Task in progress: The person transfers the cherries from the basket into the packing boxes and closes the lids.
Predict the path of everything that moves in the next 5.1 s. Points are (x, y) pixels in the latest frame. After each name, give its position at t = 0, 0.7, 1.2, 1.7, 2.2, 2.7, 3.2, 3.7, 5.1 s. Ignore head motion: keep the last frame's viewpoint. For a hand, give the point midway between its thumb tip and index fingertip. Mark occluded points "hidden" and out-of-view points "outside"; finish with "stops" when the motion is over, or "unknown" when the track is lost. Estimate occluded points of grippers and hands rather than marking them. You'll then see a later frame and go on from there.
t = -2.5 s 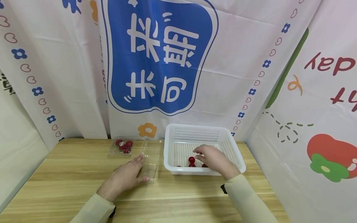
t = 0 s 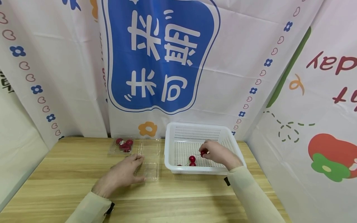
red cherry: (204, 152) (190, 150) (180, 150) (170, 152) (160, 158) hidden hidden hidden (153, 174)
right hand: (196, 155) (183, 151) (172, 151) (162, 153) (152, 159) (146, 167) (146, 173) (146, 175) (165, 152)

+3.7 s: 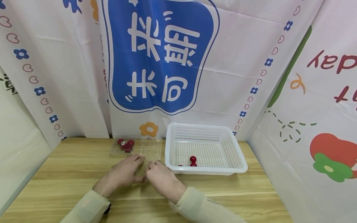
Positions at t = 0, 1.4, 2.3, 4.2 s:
right hand: (147, 176) (165, 152) (182, 155) (186, 156)

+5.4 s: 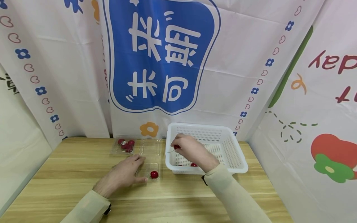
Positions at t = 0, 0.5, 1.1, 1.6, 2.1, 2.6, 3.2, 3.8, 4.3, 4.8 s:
red cherry: (177, 147) (167, 149) (158, 155) (152, 160) hidden hidden (154, 167) stops
white plastic basket: (205, 149) (205, 149) (205, 149) (205, 149) (205, 149) (205, 149) (213, 147) stops
right hand: (168, 148) (158, 151) (149, 157) (146, 162) (147, 162) (150, 163) (157, 159) (162, 152) (174, 149) (184, 151)

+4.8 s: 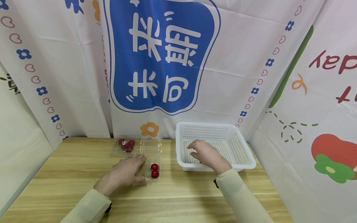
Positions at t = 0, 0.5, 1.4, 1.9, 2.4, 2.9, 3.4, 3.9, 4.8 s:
red cherry: (199, 163) (199, 163) (200, 159) (199, 158) (196, 152) (193, 147) (186, 144) (176, 147) (161, 154)
right hand: (185, 151) (192, 157) (196, 162) (195, 162) (190, 158) (186, 152) (179, 147) (169, 149) (153, 155)

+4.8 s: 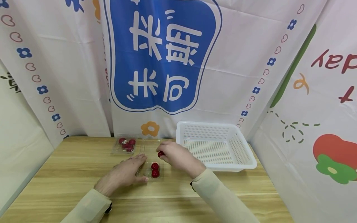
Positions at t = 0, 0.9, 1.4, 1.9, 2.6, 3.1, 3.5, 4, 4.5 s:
red cherry: (161, 154) (150, 164) (146, 169) (146, 163) stops
right hand: (153, 154) (143, 164) (139, 170) (144, 163) (162, 149) (175, 150) (180, 151) (184, 158) (185, 160)

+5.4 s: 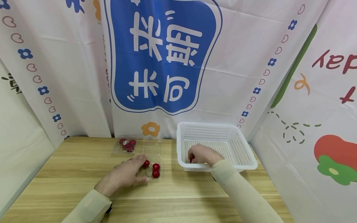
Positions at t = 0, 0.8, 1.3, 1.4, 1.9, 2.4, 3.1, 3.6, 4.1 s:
red cherry: (192, 158) (191, 151) (187, 149) (185, 149) (176, 152) (166, 155) (156, 162) (150, 167) (143, 172)
right hand: (187, 162) (184, 155) (180, 154) (178, 153) (169, 156) (158, 159) (148, 164) (143, 169) (145, 170)

